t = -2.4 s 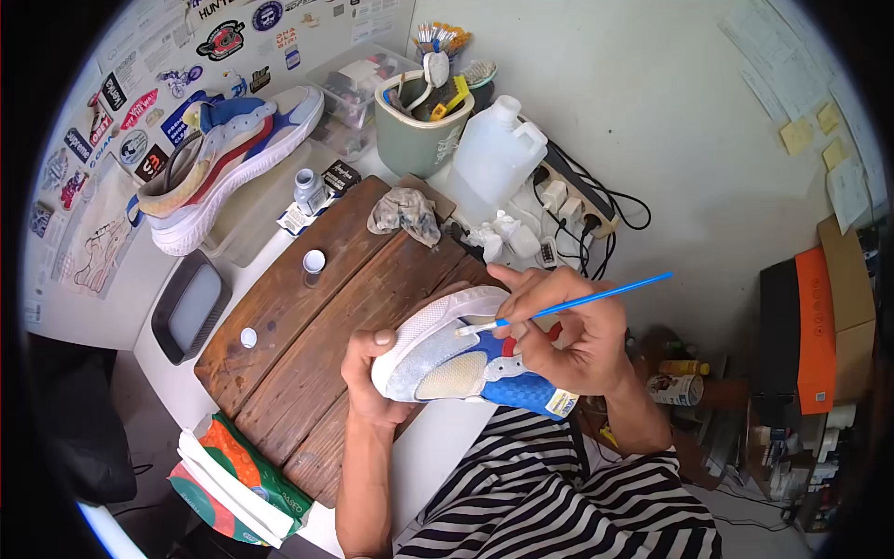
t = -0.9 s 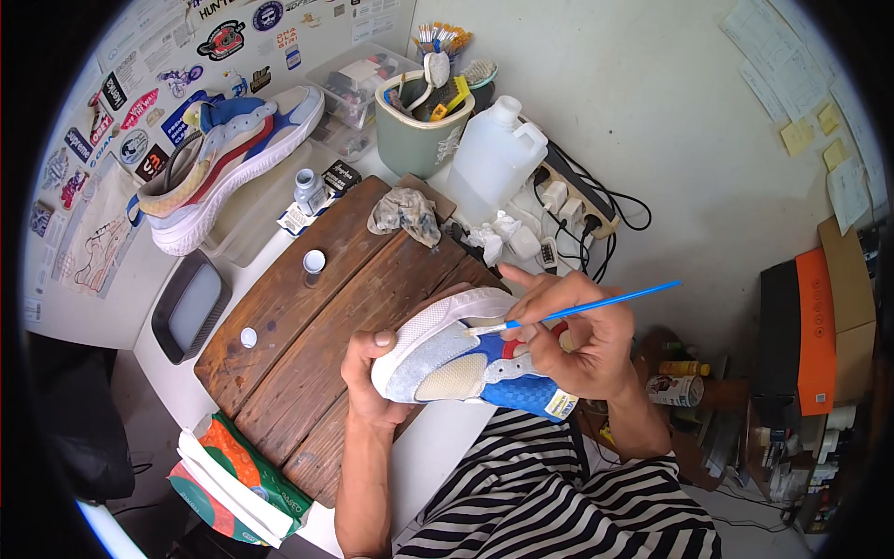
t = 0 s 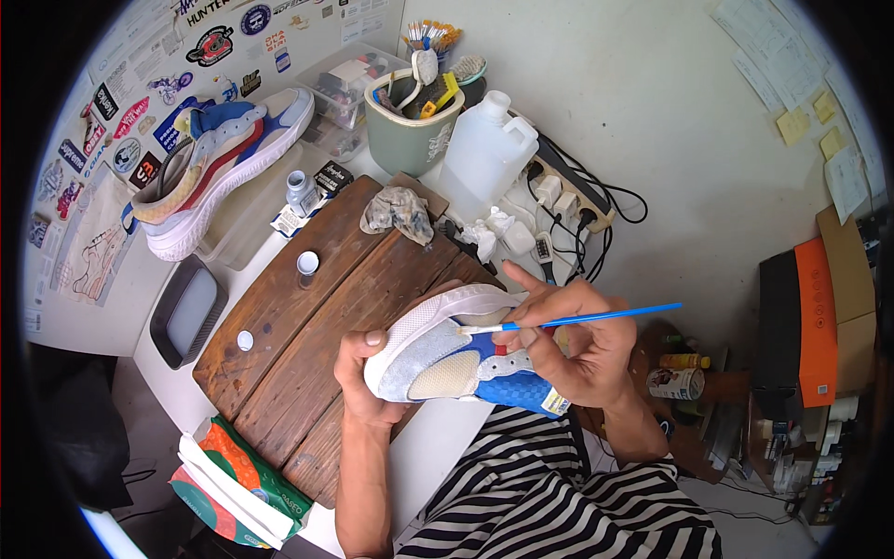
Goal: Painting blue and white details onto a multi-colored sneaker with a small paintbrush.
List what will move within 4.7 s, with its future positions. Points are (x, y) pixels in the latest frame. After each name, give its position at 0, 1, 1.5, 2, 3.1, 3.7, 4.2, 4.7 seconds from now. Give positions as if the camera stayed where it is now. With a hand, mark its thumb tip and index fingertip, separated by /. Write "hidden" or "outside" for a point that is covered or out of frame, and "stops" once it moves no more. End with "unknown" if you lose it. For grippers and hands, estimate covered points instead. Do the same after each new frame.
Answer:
multi-colored sneaker: (472, 355) (475, 356) (525, 320) (549, 333) (537, 315) (526, 314) stops
small blue paintbrush: (573, 319) (579, 308) (675, 275) (657, 236) (682, 411) (592, 462) (586, 467) (576, 461)
left hand: (357, 331)/(417, 315) (352, 332)/(411, 316) (385, 356)/(468, 289) (451, 411)/(492, 295) (454, 347)/(492, 245) (456, 343)/(488, 260) stops
right hand: (529, 336)/(531, 324) (530, 330)/(533, 321) (684, 279)/(672, 264) (673, 250)/(658, 228) (646, 414)/(668, 389) (542, 438)/(554, 433) (535, 446)/(543, 441) (532, 441)/(538, 434)

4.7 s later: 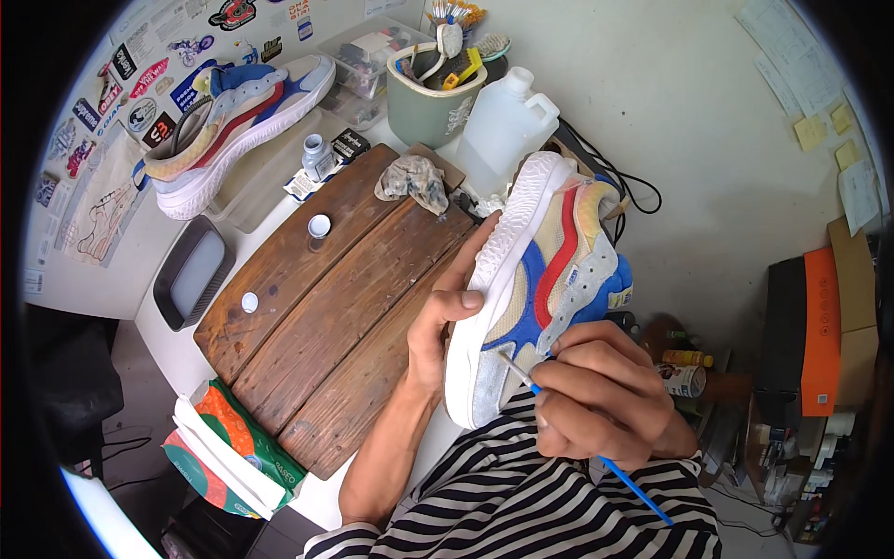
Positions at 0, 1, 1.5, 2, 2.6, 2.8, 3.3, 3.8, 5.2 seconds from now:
multi-colored sneaker: (538, 285) (540, 286) (541, 286) (541, 286) (541, 285) (542, 285) (544, 284) (539, 282) (551, 361)
small blue paintbrush: (584, 437) (614, 402) (629, 396) (622, 431) (618, 409) (622, 431) (620, 417) (677, 350) (315, 174)
right hand: (539, 414)/(548, 405) (553, 386)/(563, 384) (558, 385)/(567, 382) (556, 409)/(563, 404) (548, 399)/(556, 398) (548, 407)/(556, 406) (545, 401)/(554, 401) (609, 355)/(627, 335) (313, 205)/(318, 197)

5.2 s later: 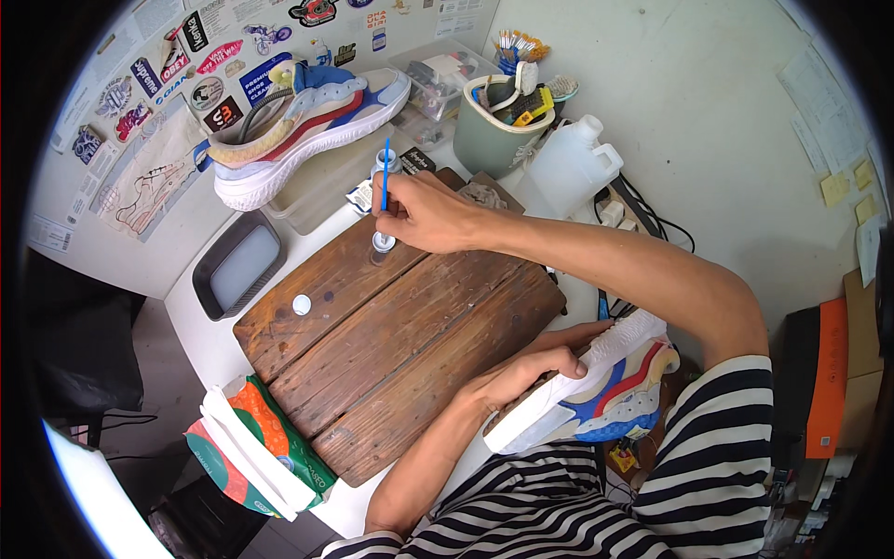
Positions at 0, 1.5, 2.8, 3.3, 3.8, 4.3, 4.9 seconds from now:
multi-colored sneaker: (594, 391) (504, 263) stops
small blue paintbrush: (386, 189) (639, 440) (625, 444) stops
left hand: (576, 373)/(611, 330) (511, 391)/(400, 244) (510, 382)/(398, 244) (512, 381)/(399, 243) stops
right hand: (381, 218)/(386, 211) (612, 437)/(631, 426) (586, 448)/(609, 433) (601, 448)/(613, 433) (601, 443)/(612, 432) (602, 443)/(617, 426) (600, 438)/(614, 424)

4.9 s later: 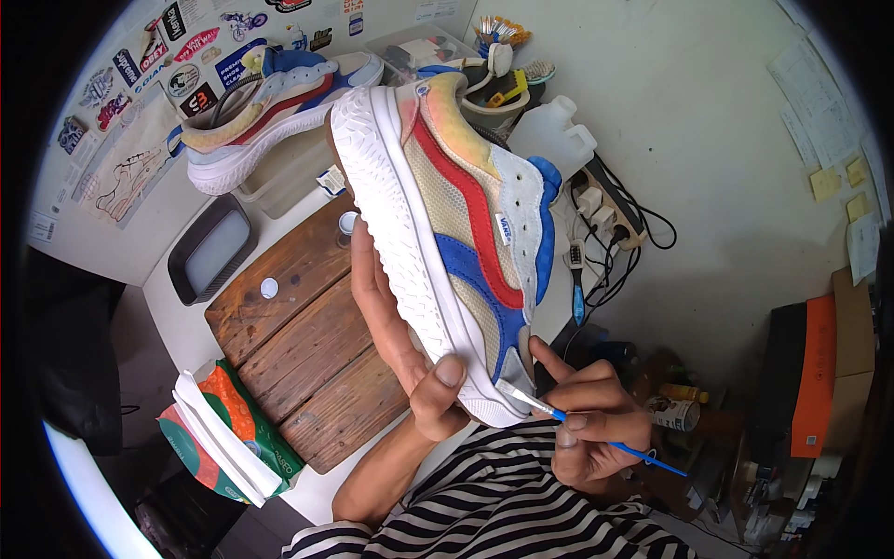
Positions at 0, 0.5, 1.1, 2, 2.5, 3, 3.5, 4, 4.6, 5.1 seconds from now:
multi-colored sneaker: (453, 242) (456, 242) (452, 237) (178, 279) (192, 244) (202, 247) (245, 247) (257, 244) stops
small blue paintbrush: (592, 430) (597, 424) (606, 414) (483, 244) (405, 194) (403, 197) (503, 341) (501, 370) stops
left hand: (466, 366)/(354, 224) (466, 367)/(356, 224) (450, 371)/(357, 222) (196, 386)/(91, 296) (220, 325)/(130, 283) (225, 325)/(139, 279) (229, 345)/(179, 251) (234, 346)/(198, 239) (238, 346)/(198, 242) (241, 350)/(195, 242)
right hand: (562, 429)/(577, 415) (566, 421)/(585, 407) (580, 417)/(598, 402) (454, 252)/(453, 240) (377, 209)/(380, 206) (378, 210)/(380, 207) (481, 338)/(493, 323) (468, 370)/(480, 346) (468, 368)/(478, 348) (464, 363)/(477, 342)

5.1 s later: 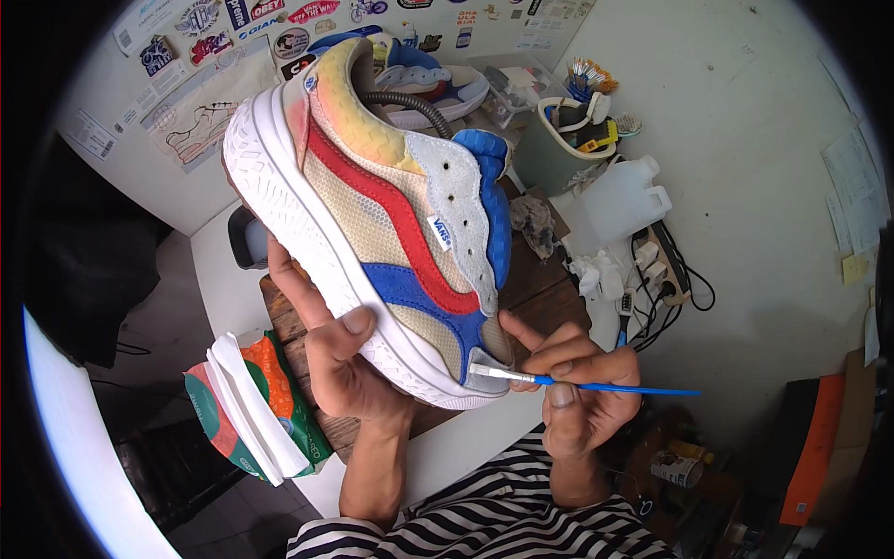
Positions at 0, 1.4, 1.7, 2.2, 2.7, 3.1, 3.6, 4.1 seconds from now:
multi-colored sneaker: (379, 229) (377, 229) (375, 229) (356, 223) (354, 215) (359, 213) (365, 211) (368, 210)
small blue paintbrush: (584, 386) (585, 377) (585, 374) (592, 364) (589, 362) (589, 364) stops
left hand: (351, 330)/(293, 207) (346, 333)/(298, 209) (348, 333)/(295, 212) (367, 349)/(254, 238) (406, 348)/(250, 240) (412, 341)/(252, 236) (412, 339)/(250, 233) (414, 339)/(261, 224)
right hand: (553, 380)/(568, 363) (563, 371)/(577, 355) (563, 370)/(576, 354) (576, 364)/(581, 346) (561, 361)/(572, 343) (560, 361)/(574, 343) (559, 360)/(571, 345) (553, 363)/(568, 349)

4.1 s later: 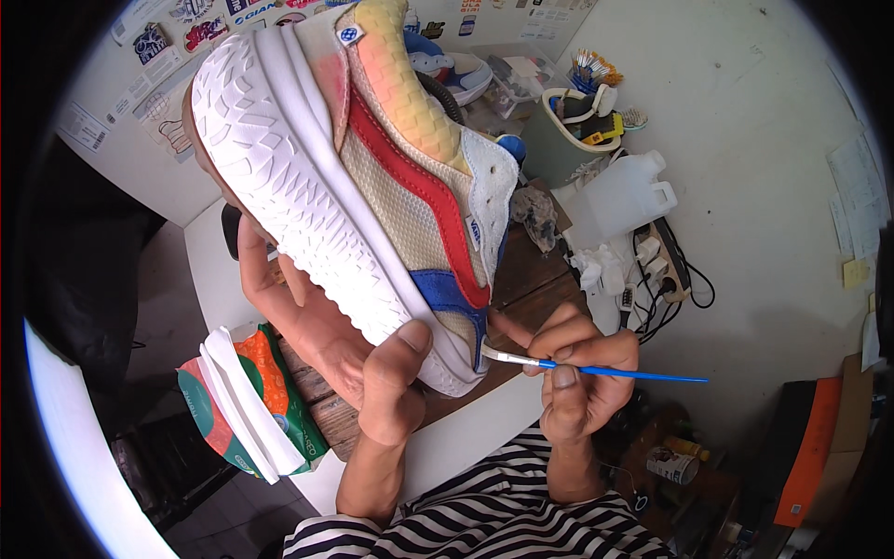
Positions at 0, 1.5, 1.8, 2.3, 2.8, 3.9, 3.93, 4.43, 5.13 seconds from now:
multi-colored sneaker: (367, 200) (348, 206) (296, 230) (273, 244) (273, 246) (268, 263) (268, 264) (265, 267) (262, 321)
small blue paintbrush: (594, 370) (610, 328) (538, 266) (494, 218) (533, 232) (580, 388) (580, 388) (579, 386) (569, 419)
left hand: (416, 339)/(253, 215) (365, 338)/(245, 217) (236, 326)/(230, 267) (204, 317)/(216, 263) (218, 342)/(230, 260) (287, 453)/(259, 302) (288, 453)/(260, 302) (285, 444)/(266, 301) (263, 448)/(200, 295)
right hand: (558, 362)/(573, 348) (600, 323)/(600, 318) (514, 264)/(517, 256) (461, 218)/(468, 215) (507, 228)/(512, 221) (537, 384)/(571, 370) (539, 385)/(571, 370) (536, 385)/(565, 368) (540, 406)/(579, 399)

